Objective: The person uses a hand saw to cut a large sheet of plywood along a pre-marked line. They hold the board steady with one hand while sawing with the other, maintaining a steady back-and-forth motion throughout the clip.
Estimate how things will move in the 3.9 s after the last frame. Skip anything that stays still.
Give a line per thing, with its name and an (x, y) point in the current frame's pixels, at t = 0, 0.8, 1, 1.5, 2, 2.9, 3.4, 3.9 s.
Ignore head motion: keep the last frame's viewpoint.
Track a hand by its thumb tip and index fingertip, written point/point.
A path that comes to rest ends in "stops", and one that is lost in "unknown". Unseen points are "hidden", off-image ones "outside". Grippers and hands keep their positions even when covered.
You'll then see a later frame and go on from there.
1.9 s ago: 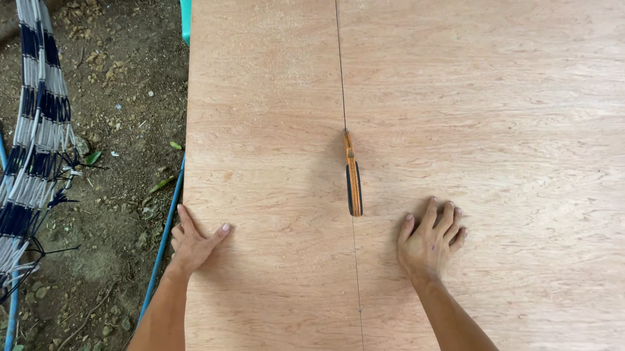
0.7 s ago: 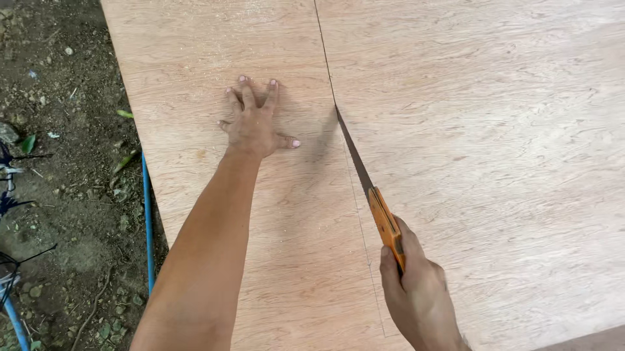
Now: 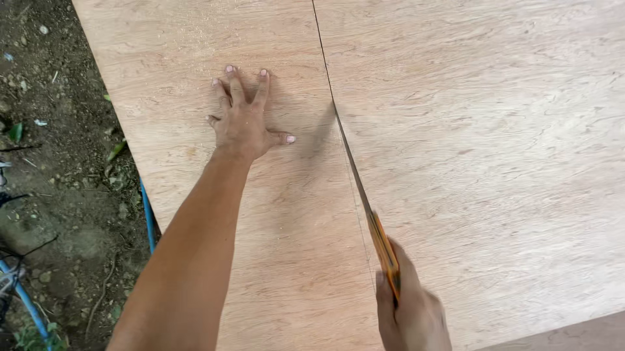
hand saw with orange and black handle: (375, 219) (334, 100) (338, 111) (335, 102) (338, 112) (355, 163) (335, 95) (334, 102)
right hand: (375, 251)/(389, 214) (339, 138)/(349, 112) (345, 152)/(355, 127) (335, 131)/(346, 103) (342, 152)/(355, 127) (357, 199)/(370, 173) (337, 134)/(348, 110) (337, 134)/(349, 108)

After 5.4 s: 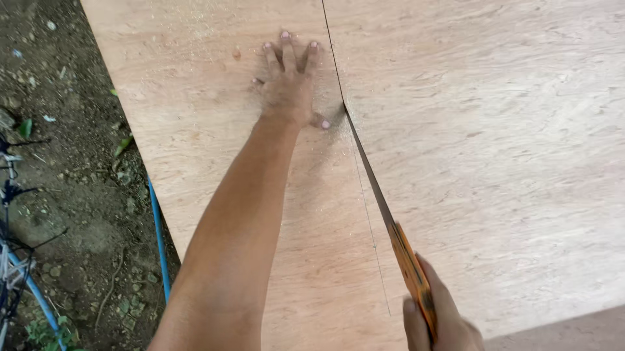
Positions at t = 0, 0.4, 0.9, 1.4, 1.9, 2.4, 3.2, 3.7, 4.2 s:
hand saw with orange and black handle: (397, 234) (363, 146) (347, 102) (354, 126) (394, 220) (393, 225) (349, 112) (358, 137) (358, 137)
left hand: (325, 127)/(312, 40) (324, 127)/(311, 40) (324, 129)/(313, 39) (323, 127)/(314, 42) (323, 128)/(314, 48) (311, 123)/(314, 43) (319, 126)/(312, 50) (327, 127)/(313, 41) (321, 123)/(309, 34)
right hand: (403, 267)/(418, 226) (372, 202)/(385, 174) (353, 134)/(359, 109) (362, 167)/(373, 138) (395, 257)/(410, 227) (391, 262)/(406, 228) (356, 156)/(363, 127) (421, 141)/(433, 124) (465, 167)/(496, 147)

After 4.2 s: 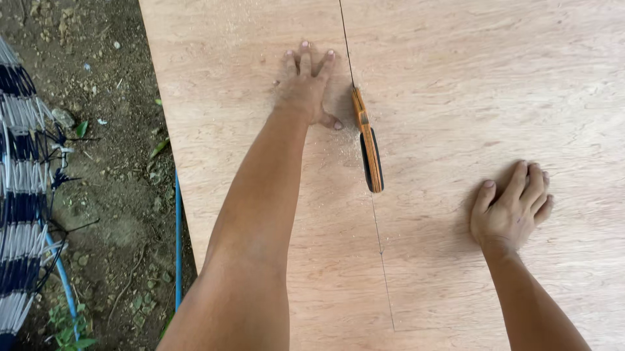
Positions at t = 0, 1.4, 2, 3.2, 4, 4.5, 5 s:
hand saw with orange and black handle: (367, 139) (367, 139) (367, 139) (404, 257) (370, 150) (403, 248) (398, 242)
left hand: (337, 130)/(331, 47) (330, 143)/(319, 114) (346, 115)/(335, 84) (343, 123)/(332, 89) stops
right hand: (488, 183)/(523, 164) (486, 179)/(524, 157) (399, 162)/(415, 136) (403, 294)/(423, 259) (372, 187)/(383, 157) (402, 288)/(420, 255) (401, 300)/(419, 263)

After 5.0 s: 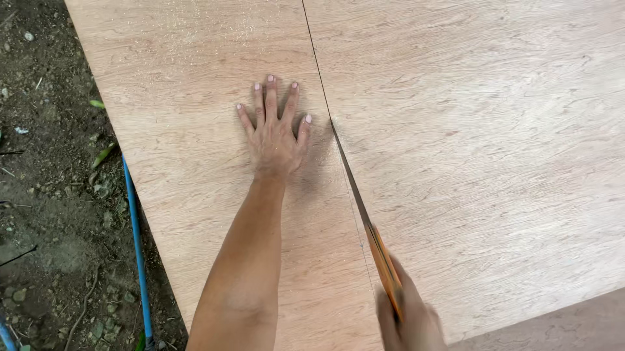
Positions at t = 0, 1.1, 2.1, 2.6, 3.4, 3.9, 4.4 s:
hand saw with orange and black handle: (373, 232) (335, 127) (322, 136) (315, 122) (338, 138) (348, 217) (329, 121)
left hand: (310, 119)/(295, 85) (308, 116)/(294, 84) (331, 152)/(306, 132) (335, 129)/(309, 109) (358, 158)/(320, 117) (377, 278)/(340, 241) (348, 134)/(323, 100)
right hand: (381, 287)/(393, 250) (329, 153)/(344, 128) (432, 121)/(462, 102) (399, 71)/(419, 37) (403, 69)/(422, 36) stops

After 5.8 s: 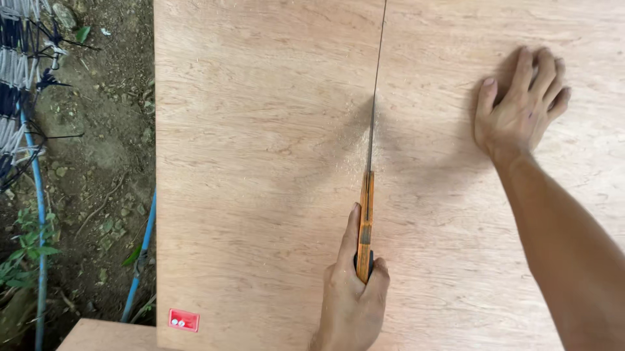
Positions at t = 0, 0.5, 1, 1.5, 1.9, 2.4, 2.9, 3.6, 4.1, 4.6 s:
hand saw with orange and black handle: (368, 190) (378, 126) (372, 142) (370, 150) (373, 215) (375, 179) (365, 202) (369, 169) (369, 199) (373, 202)
left hand: (376, 272)/(348, 219) (386, 170)/(357, 120) (387, 189)/(363, 134) (379, 207)/(357, 156) (383, 275)/(354, 207) (381, 247)/(357, 189) (374, 290)/(346, 236) (382, 231)/(356, 175) (386, 269)/(359, 225) (345, 141)/(327, 84)
right hand: (488, 80)/(527, 53) (486, 85)/(525, 50) (486, 83)/(521, 50) (485, 85)/(524, 52) (487, 82)/(522, 50) (487, 81)/(523, 48) (488, 80)/(523, 48) (484, 80)/(519, 48) (436, 138)/(444, 111) (353, 262)/(384, 233)

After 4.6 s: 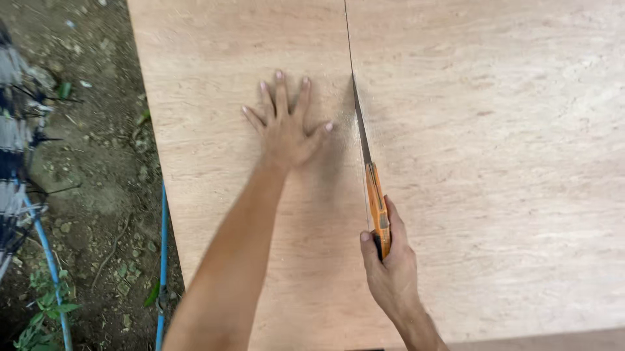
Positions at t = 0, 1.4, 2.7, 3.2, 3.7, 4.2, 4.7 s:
hand saw with orange and black handle: (372, 174) (372, 194) (380, 239) (369, 177) (357, 133) (356, 116) (354, 113)
left hand: (334, 126)/(306, 77) (328, 163)/(309, 84) (326, 162)/(307, 81) (324, 164)/(308, 85) (326, 163)/(308, 86) (327, 164)/(309, 86) (318, 159)/(308, 83)
right hand: (366, 232)/(390, 201) (371, 236)/(388, 209) (385, 288)/(398, 258) (372, 221)/(380, 206) (358, 171)/(369, 160) (351, 132)/(365, 122) (350, 129)/(362, 117)

